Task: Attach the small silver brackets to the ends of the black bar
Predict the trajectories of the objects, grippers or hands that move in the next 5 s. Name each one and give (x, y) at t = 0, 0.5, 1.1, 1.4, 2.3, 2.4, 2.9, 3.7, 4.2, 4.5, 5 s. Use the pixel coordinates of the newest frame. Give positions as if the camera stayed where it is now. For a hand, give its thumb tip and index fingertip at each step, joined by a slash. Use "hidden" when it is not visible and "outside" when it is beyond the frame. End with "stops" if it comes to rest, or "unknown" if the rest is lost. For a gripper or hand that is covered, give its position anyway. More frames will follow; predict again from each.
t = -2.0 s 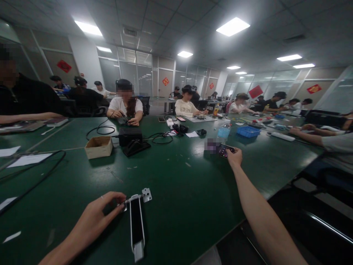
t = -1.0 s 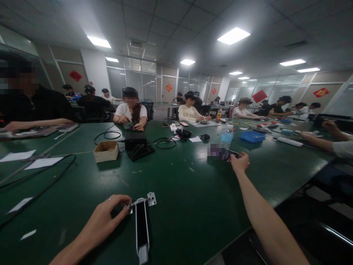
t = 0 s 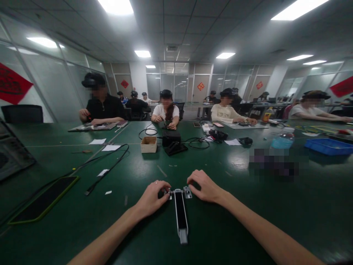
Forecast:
black bar with white frame: (180, 213) (181, 213) (181, 213) (181, 211) (179, 211) (181, 212) (181, 213) (182, 216) (221, 178) (228, 170) hidden
small silver hinge bracket: (167, 194) (168, 194) (167, 194) (168, 192) (166, 192) (169, 193) (167, 194) (165, 194) (209, 164) (217, 158) (216, 155)
left hand: (168, 194)/(171, 190) (169, 193)/(171, 189) (168, 196)/(172, 190) (170, 193)/(172, 188) (170, 193)/(171, 188) (169, 193)/(172, 189) (168, 196)/(171, 190) (155, 183)/(158, 181) (153, 185)/(157, 184) (154, 187)/(158, 184) (156, 187)/(160, 184)
right hand: (190, 186)/(188, 185) (188, 193)/(187, 192) (188, 193)/(187, 192) (188, 194)/(187, 192) (188, 193)/(187, 189) (188, 194)/(187, 190) (188, 193)/(186, 191) (178, 205)/(169, 189) (217, 166)/(211, 163) (225, 161)/(218, 156) (224, 158)/(218, 153)

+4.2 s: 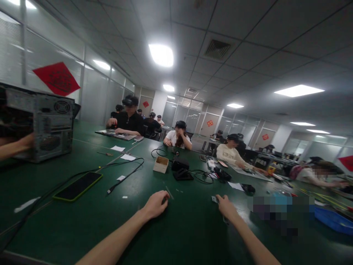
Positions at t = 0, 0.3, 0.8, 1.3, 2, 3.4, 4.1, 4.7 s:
black bar with white frame: (224, 216) (231, 211) hidden hidden hidden (236, 206) stops
small silver hinge bracket: (215, 199) (221, 195) (221, 192) stops
right hand: (221, 203)/(216, 198) (229, 200)/(222, 194) (228, 198)/(222, 191) (227, 197)/(222, 191) (228, 197)/(223, 191) (229, 197)/(236, 196) stops

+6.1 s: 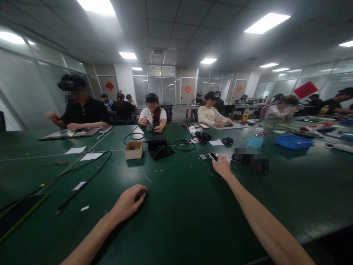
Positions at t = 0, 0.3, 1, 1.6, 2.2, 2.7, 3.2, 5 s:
left hand: (145, 195)/(148, 193) (145, 195)/(148, 194) (144, 195)/(147, 194) (144, 195)/(147, 194) (144, 195)/(147, 194) (145, 194)/(148, 191) (208, 154)/(205, 151) (209, 155)/(206, 152)
right hand: (214, 160)/(218, 159) (215, 160)/(219, 159) (217, 161)/(217, 157) (216, 162)/(216, 158) (216, 158)/(217, 161) (218, 157)/(217, 158) (216, 157)/(215, 159) (224, 154)/(221, 159)

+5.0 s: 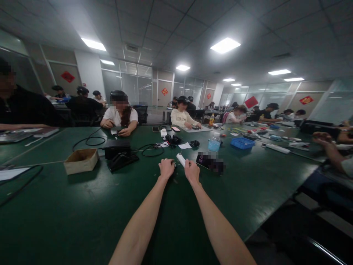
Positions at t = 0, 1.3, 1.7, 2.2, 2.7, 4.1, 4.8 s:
black bar with white frame: (183, 161) (100, 252) (100, 253) (104, 252) stops
left hand: (175, 162)/(172, 158) (107, 219)/(116, 213) (102, 220)/(112, 211) (96, 227)/(99, 228) (96, 229)/(100, 232) (97, 225)/(103, 226) (98, 224)/(105, 225)
right hand: (188, 160)/(185, 164) (188, 167)/(196, 164) (182, 166)/(189, 162) (122, 214)/(123, 214) (132, 204)/(131, 203) (177, 171)/(176, 168) (180, 166)/(179, 165)

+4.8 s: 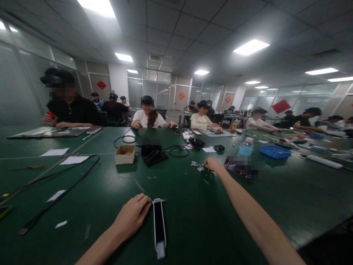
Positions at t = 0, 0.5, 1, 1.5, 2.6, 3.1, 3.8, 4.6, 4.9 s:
right hand: (207, 166)/(205, 165) (173, 180)/(172, 181) (167, 198)/(164, 199) (167, 199)/(163, 200) (163, 203)/(158, 198) (205, 162)/(203, 162) (205, 163)/(205, 163) (200, 165)/(204, 162) (197, 162)/(200, 161)

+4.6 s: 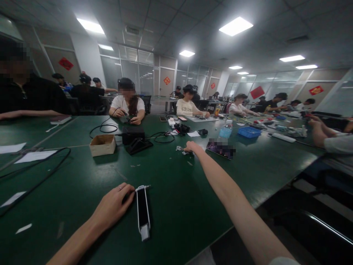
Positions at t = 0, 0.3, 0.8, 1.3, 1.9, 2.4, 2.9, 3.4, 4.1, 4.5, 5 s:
left hand: (133, 194)/(135, 194) (133, 194)/(136, 193) (133, 191)/(134, 187) (135, 193)/(138, 189) (128, 190)/(129, 190) (127, 190)/(129, 188) (127, 190)/(130, 188) (128, 191)/(129, 190) (132, 194)/(134, 193) stops
right hand: (185, 151)/(188, 148) (181, 148)/(184, 147) (136, 190)/(135, 189) (138, 190)/(138, 187) (198, 151)/(205, 146) (201, 152)/(210, 150) (207, 153)/(216, 151) (202, 152)/(209, 149) (153, 187)/(152, 186) (196, 150)/(201, 146) (208, 151)/(218, 150)

